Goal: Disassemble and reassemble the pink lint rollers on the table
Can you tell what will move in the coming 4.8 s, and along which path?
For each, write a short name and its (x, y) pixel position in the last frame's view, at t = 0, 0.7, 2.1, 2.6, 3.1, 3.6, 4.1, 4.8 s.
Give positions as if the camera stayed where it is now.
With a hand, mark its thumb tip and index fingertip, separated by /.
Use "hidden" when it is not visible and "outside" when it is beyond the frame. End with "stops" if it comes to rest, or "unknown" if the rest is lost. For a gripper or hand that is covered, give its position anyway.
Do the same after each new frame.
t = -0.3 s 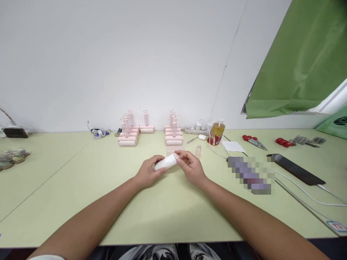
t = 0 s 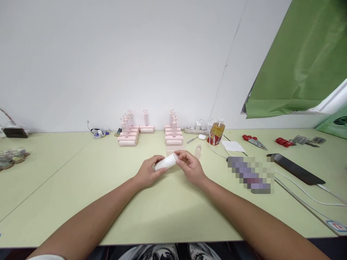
white lint roll: (165, 162) (164, 162) (170, 169) (170, 167) (166, 162) stops
round pink end plug: hidden hidden hidden hidden hidden hidden (180, 168) (177, 159)
left hand: (167, 169)/(165, 161) (166, 169)/(164, 160) (165, 161)/(170, 162) (168, 172)/(172, 160) (164, 169)/(167, 158) (166, 171)/(169, 160) stops
right hand: (177, 161)/(179, 162) (176, 160)/(177, 163) (170, 186)/(167, 157) (177, 168)/(169, 156) (184, 164)/(182, 165) (177, 168)/(176, 162) (180, 170)/(180, 171) (177, 162)/(177, 152)

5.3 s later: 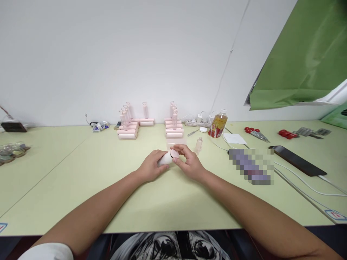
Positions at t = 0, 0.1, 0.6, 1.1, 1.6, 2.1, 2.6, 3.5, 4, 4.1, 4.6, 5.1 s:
white lint roll: (166, 158) (166, 158) (166, 158) (164, 154) (162, 154) (161, 154) (153, 150) (152, 151) (148, 151) stops
pink roller frame: (178, 151) (178, 151) (178, 151) (178, 151) (178, 151) (178, 151) (177, 152) (175, 152) (177, 151) (175, 153) (173, 153) (180, 166)
round pink end plug: (175, 154) (175, 154) (174, 154) (170, 149) (169, 150) hidden hidden hidden hidden hidden hidden hidden
left hand: (169, 166)/(171, 154) (169, 166)/(171, 154) (169, 165)/(171, 154) (168, 161)/(168, 152) (166, 160)/(168, 150) (163, 160)/(165, 149) (151, 155)/(155, 147) (152, 155)/(156, 146) (163, 166)/(165, 167) (163, 168)/(165, 168) (162, 158)/(163, 160) (165, 163)/(167, 165)
right hand: (174, 159)/(173, 147) (174, 159)/(173, 147) (173, 160)/(171, 149) (171, 164)/(169, 145) (170, 166)/(167, 147) (168, 172)/(166, 148) (176, 156)/(173, 147) (180, 155)/(181, 159) (183, 150)/(179, 148) (178, 156)/(173, 154) (178, 158)/(171, 151) (178, 165)/(181, 165)

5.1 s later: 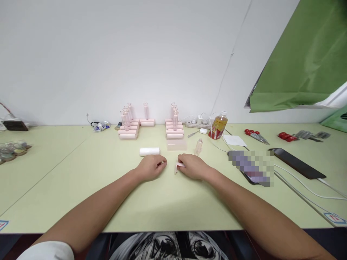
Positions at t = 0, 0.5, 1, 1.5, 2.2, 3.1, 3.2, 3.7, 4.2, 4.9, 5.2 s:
white lint roll: (150, 151) (150, 151) (150, 151) (150, 151) (150, 151) (150, 151) (150, 151) (154, 151) (156, 156) (158, 157) (165, 156)
pink roller frame: (179, 166) (179, 168) (171, 159) (172, 164) (171, 163) (172, 156) (172, 156) (178, 154) (176, 157) stops
left hand: (165, 163)/(167, 165) (178, 190)/(175, 149) (171, 175)/(173, 147) (176, 182)/(174, 146) (171, 181)/(167, 143) (175, 171)/(163, 139) (174, 170)/(163, 140) (159, 156)/(158, 143) (161, 160)/(160, 154) (159, 168)/(156, 147) (166, 169)/(161, 144)
right hand: (178, 165)/(181, 165) (173, 163)/(171, 155) (173, 154)/(169, 156) (171, 164)/(171, 166) (171, 159)/(169, 163) (173, 153)/(173, 159) (174, 151)/(174, 158) (174, 152)/(176, 155) (173, 152)/(175, 157) (172, 153)/(175, 158) (172, 153)/(172, 154)

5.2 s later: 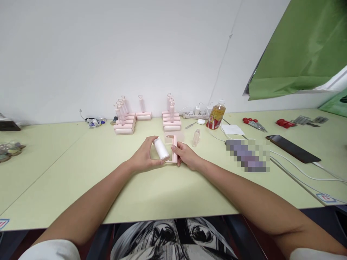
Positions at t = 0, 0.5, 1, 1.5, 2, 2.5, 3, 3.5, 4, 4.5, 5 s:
white lint roll: (161, 149) (163, 150) (164, 151) (165, 155) (170, 158) (171, 158) (172, 159) (170, 160) (169, 160) (172, 160) (174, 161)
pink roller frame: (175, 149) (174, 150) (174, 151) (175, 156) (178, 161) (180, 160) (181, 162) (181, 163) stops
left hand: (164, 162)/(158, 138) (165, 164)/(160, 138) (166, 167)/(164, 139) (169, 173)/(169, 141) (172, 178)/(175, 146) (174, 178)/(178, 148) (174, 178)/(179, 151) (174, 178)/(178, 155) (175, 179)/(181, 154) (178, 180)/(178, 145) (178, 182)/(177, 145)
right hand: (170, 145)/(170, 147) (169, 146)/(168, 146) (169, 147)/(169, 149) (170, 144)/(169, 145) (174, 142)/(173, 146) stops

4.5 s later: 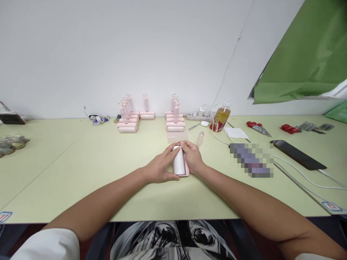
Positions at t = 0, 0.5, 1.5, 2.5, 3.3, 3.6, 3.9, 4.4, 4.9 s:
white lint roll: (179, 160) (179, 161) (181, 160) (176, 149) (189, 139) (187, 143) (177, 154) (175, 151) (167, 145)
pink roller frame: (186, 163) (186, 164) (188, 162) (182, 148) (196, 139) (193, 143) (179, 172) (168, 150) (159, 145)
left hand: (180, 181)/(181, 146) (180, 183)/(180, 146) (182, 180)/(191, 156) (180, 157)/(167, 137) (159, 148)/(155, 147) (164, 149)/(164, 144) (175, 153)/(179, 151) (169, 147)/(168, 145) (159, 142)/(158, 138)
right hand: (180, 142)/(178, 145) (179, 142)/(177, 146) (183, 138)/(176, 141) (184, 136)/(177, 145) (199, 127)/(198, 140) (192, 130)/(190, 142) (176, 144)/(175, 152) (176, 145)/(176, 136) (183, 148)/(178, 140)

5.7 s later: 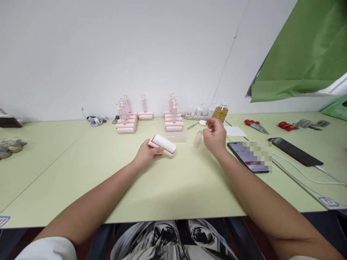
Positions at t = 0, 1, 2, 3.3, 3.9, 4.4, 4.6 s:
translucent pink roller handle: (198, 139) (188, 142) (172, 154) (168, 151) (166, 152) (169, 157) (170, 161)
pink handle cap with loop: (200, 132) (195, 143) (178, 153) (179, 147) (182, 144) (197, 140) (196, 138)
left hand: (164, 148)/(157, 143) (159, 150)/(152, 153) (170, 157)/(172, 151) (165, 155)/(166, 149) (165, 154)/(166, 151) (167, 159)/(167, 155) (167, 163)/(165, 163)
right hand: (204, 130)/(203, 122) (195, 147)/(194, 146) (175, 154)/(173, 154) (177, 150)/(174, 147) (181, 145)/(177, 142) (197, 143)/(195, 140) (198, 144)/(195, 133)

